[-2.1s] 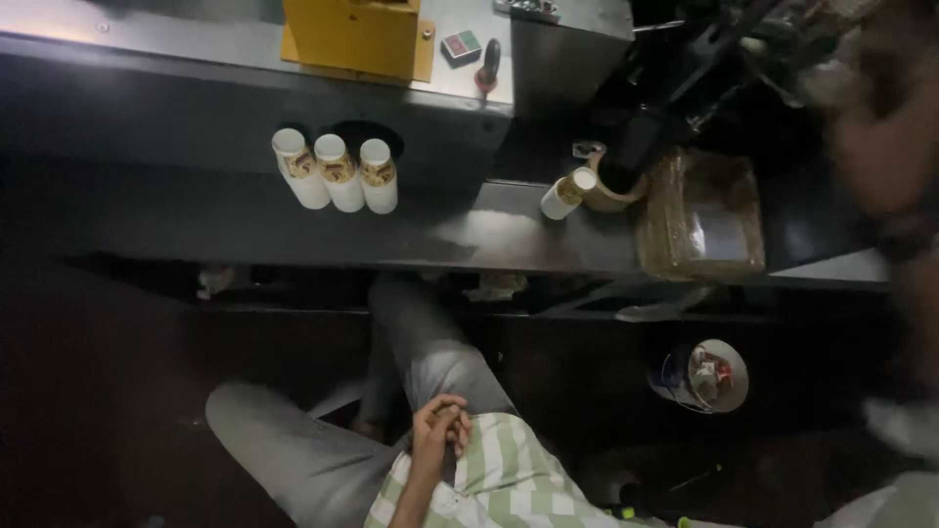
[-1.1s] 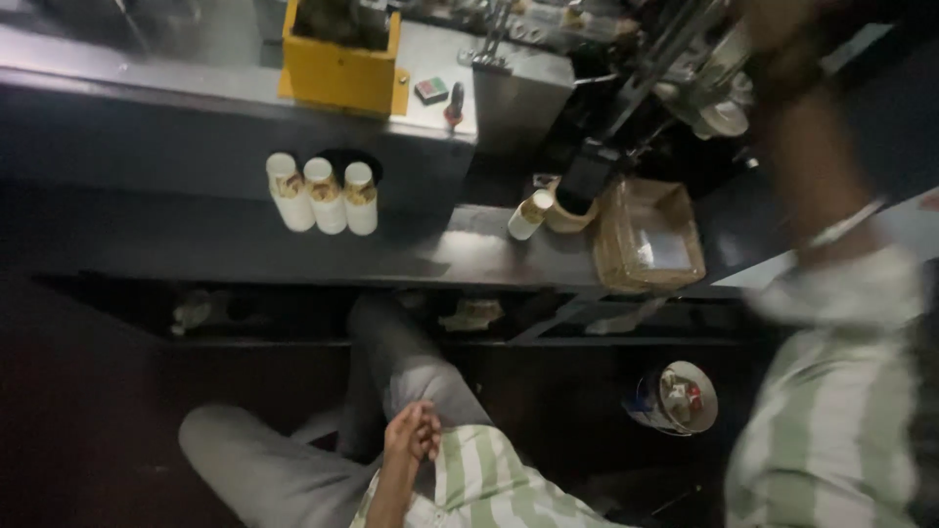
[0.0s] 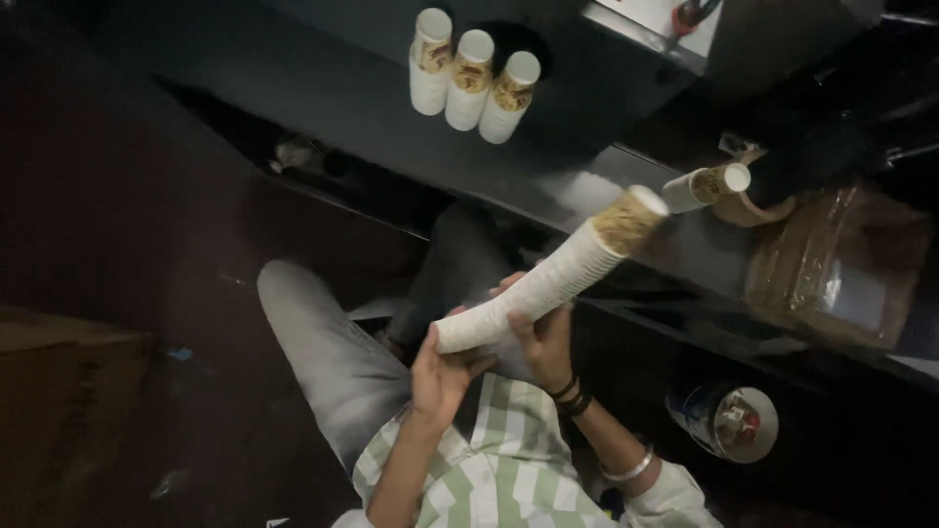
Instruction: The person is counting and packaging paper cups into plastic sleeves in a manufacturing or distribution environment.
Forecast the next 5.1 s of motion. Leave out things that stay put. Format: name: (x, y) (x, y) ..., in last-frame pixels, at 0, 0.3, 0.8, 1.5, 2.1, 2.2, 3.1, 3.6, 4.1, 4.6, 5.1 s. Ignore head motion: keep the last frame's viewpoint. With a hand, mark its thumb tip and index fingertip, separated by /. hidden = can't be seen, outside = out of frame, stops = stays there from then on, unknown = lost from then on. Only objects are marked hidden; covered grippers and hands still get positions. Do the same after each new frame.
stack of paper cups: (555, 276) (621, 218) (640, 94) (578, 66) (684, 48) (690, 51) (610, 106) (697, 82) (617, 172) (610, 162) (610, 162)
short stack of paper cups: (704, 188) (704, 188) (704, 188) (704, 188) (704, 188) (704, 188) (704, 188) (704, 188) (704, 188) (707, 187) (775, 169)
left hand: (429, 325)/(465, 311) (461, 307)/(511, 298) (500, 350)/(511, 350) (499, 348)/(511, 347) (499, 345)/(510, 345) (499, 345)/(511, 345) (497, 346)/(510, 345) stops
right hand: (514, 312)/(525, 274) (484, 318)/(497, 280) (555, 144)/(586, 110) (541, 110)/(577, 60) (588, 96)/(637, 60) (607, 103)/(666, 64) (570, 139)/(609, 101) (621, 138)/(694, 102) (593, 185)/(623, 161) (677, 184)/(734, 166) (749, 176)/(820, 156)

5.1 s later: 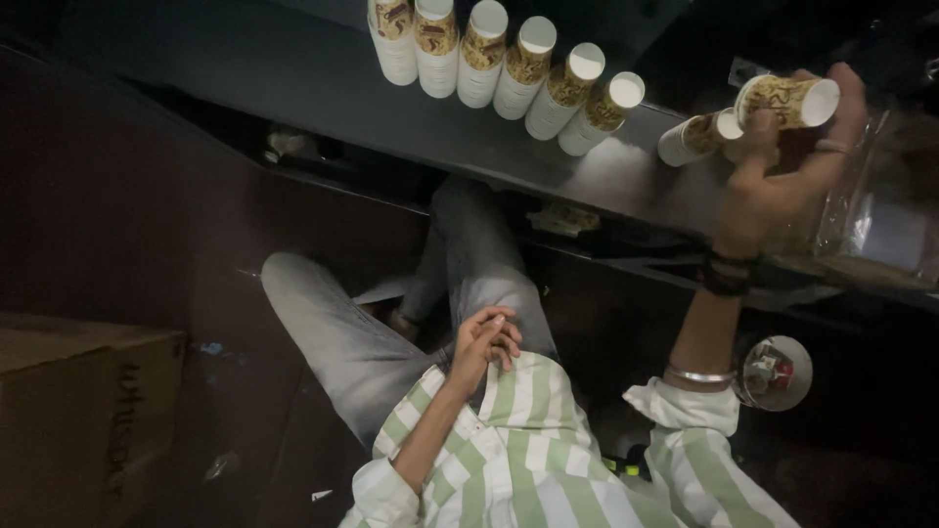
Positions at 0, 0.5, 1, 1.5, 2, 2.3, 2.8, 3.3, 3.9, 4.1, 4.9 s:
stack of paper cups: (602, 114) (611, 112) (610, 115) (609, 118) (609, 118) (609, 118) (634, 125) (648, 171) (634, 164) (686, 153) (619, 98)
short stack of paper cups: (785, 103) (715, 136) (715, 136) (715, 126) (708, 112) (714, 107) stops
right hand: (755, 113)/(834, 81) (591, 121)/(639, 79) (611, 113)/(667, 64) (708, 126)/(788, 106) (679, 126)/(745, 111) (622, 118)/(704, 76) (609, 139)/(646, 112) (641, 184)/(686, 160) (601, 176)/(658, 135) (631, 162)/(685, 126) (764, 177)/(803, 152)

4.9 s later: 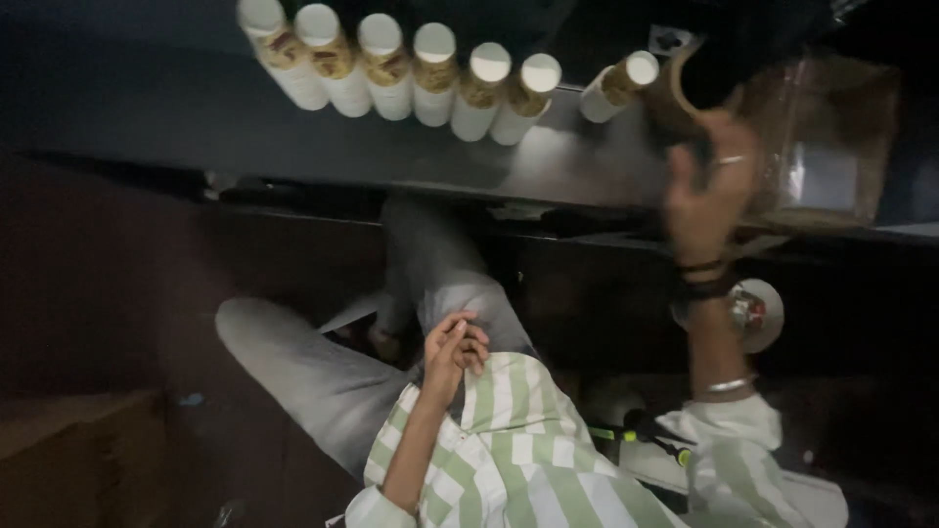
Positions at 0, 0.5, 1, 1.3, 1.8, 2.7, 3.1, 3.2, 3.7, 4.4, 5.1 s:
bundle of plastic sleeves: (822, 173) (848, 152) (833, 162) (831, 154) (837, 146) (847, 132) (848, 129) (847, 125) (826, 142) (818, 135) (833, 129)
right hand: (675, 147)/(705, 116) (824, 159)/(827, 155) (845, 154)/(837, 167) (872, 131)/(850, 127) (834, 108)/(830, 114) (803, 179)/(844, 153) (773, 168)/(829, 124) (773, 172)/(827, 118) (780, 193)/(827, 125) (790, 186)/(803, 138) (813, 170)/(816, 121)

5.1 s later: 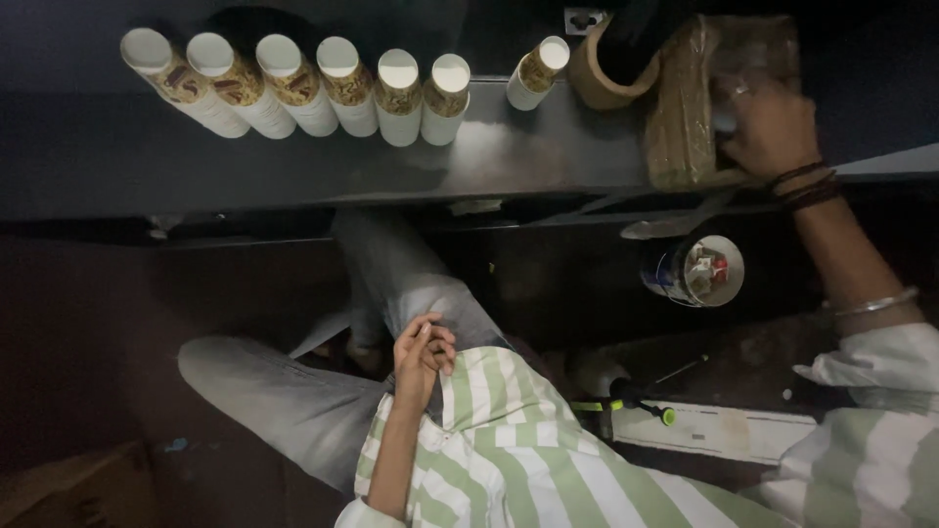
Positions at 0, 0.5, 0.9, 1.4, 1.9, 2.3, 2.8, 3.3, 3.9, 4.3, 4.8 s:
bundle of plastic sleeves: (741, 91) (742, 76) (758, 88) (745, 92) (743, 105) (764, 106) (760, 101) (746, 118) (735, 115) stops
clear plastic sleeve: hidden hidden hidden hidden hidden hidden hidden hidden (837, 79) (720, 195) (373, 350)
left hand: (425, 324)/(439, 317) (425, 325)/(439, 317) (427, 327)/(439, 319) (425, 325)/(438, 317) (428, 327)/(439, 320) (429, 332)/(440, 324) (430, 330)/(442, 322) (429, 331)/(442, 323) (428, 332)/(441, 324) (481, 337)/(480, 305) (340, 318)/(346, 308)
right hand: (734, 132)/(727, 85) (737, 117)/(735, 72) (736, 95)/(772, 62) (716, 122)/(753, 77) (725, 119)/(743, 99) (786, 103)/(764, 92) (742, 115)/(742, 124) (766, 123)/(784, 115) (879, 82)/(882, 74) (723, 198)/(725, 187) (422, 358)/(419, 353)

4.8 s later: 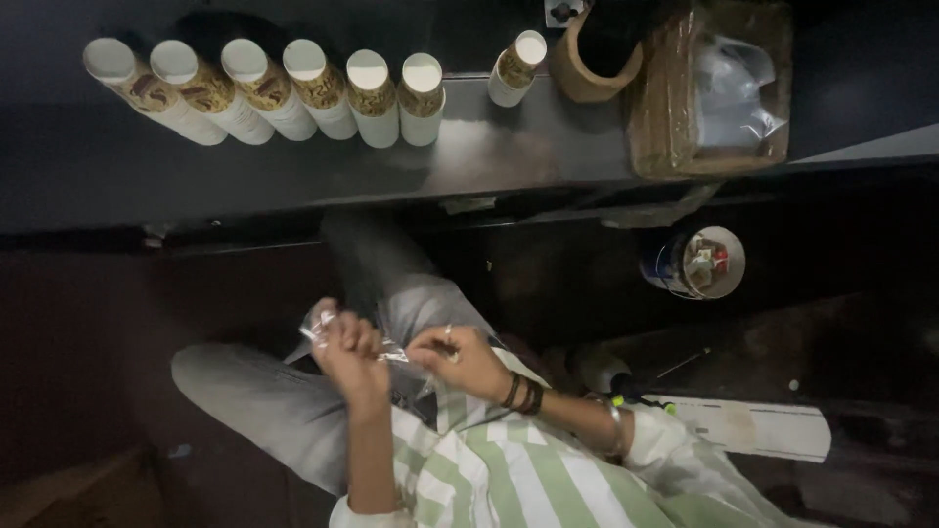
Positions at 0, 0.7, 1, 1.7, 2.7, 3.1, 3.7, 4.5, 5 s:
stack of paper cups: (421, 98) (421, 98) (421, 98) (421, 98) (421, 98) (421, 98) (421, 98) (421, 98) (442, 106)
bundle of plastic sleeves: (731, 95) (731, 95) (733, 101) (717, 117) stops
clear plastic sleeve: (367, 342) (348, 362) (362, 340) (359, 333) (370, 369) (343, 383) (385, 387) (438, 410) (402, 226)
clear plastic sleeve: hidden hidden hidden (869, 41) (383, 337) (387, 342) (325, 347) (449, 397) (406, 157)
left hand: (334, 309)/(340, 299) (343, 343)/(352, 340) (361, 327)/(371, 324) (369, 324)/(372, 312) (374, 358)/(386, 357) (344, 370)/(363, 369) (378, 357)/(383, 347) (455, 398)/(462, 393) (392, 160)/(404, 152)
right hand: (416, 351)/(413, 346) (807, 55)/(822, 42) (742, 131)/(749, 118) (839, 56)/(877, 39) (385, 327)/(368, 302) (397, 310)/(405, 321) (392, 343)/(368, 329) (455, 401)/(453, 392) (423, 100)/(391, 68)

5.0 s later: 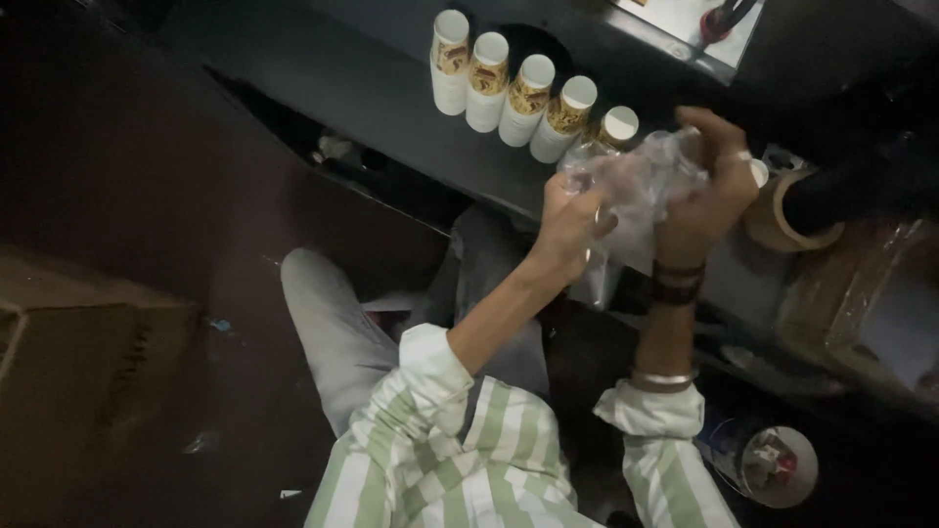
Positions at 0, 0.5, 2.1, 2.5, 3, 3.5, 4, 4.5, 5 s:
stack of paper cups: (657, 164) (471, 351) hidden hidden hidden hidden hidden hidden hidden
clear plastic sleeve: (590, 235) hidden hidden (436, 341) (457, 322) (448, 314) (458, 307) (437, 304) (319, 256)
clear plastic sleeve: (638, 183) (479, 337) hidden hidden hidden hidden hidden hidden hidden
left hand: (625, 179)/(630, 179) (512, 291)/(513, 286) (289, 415)/(289, 417) (452, 351)/(444, 341) (428, 329)/(436, 334) (412, 324)/(412, 317) (408, 330)/(410, 324) (367, 319)/(377, 328) (393, 322)/(397, 315)
right hand: (691, 147)/(689, 111) (524, 297)/(503, 305) (469, 295)/(463, 263) (453, 311)/(452, 310) (493, 288)/(491, 296) (506, 278)/(502, 283) (520, 272)/(511, 282) (506, 285)/(498, 280) (451, 330)/(456, 295)

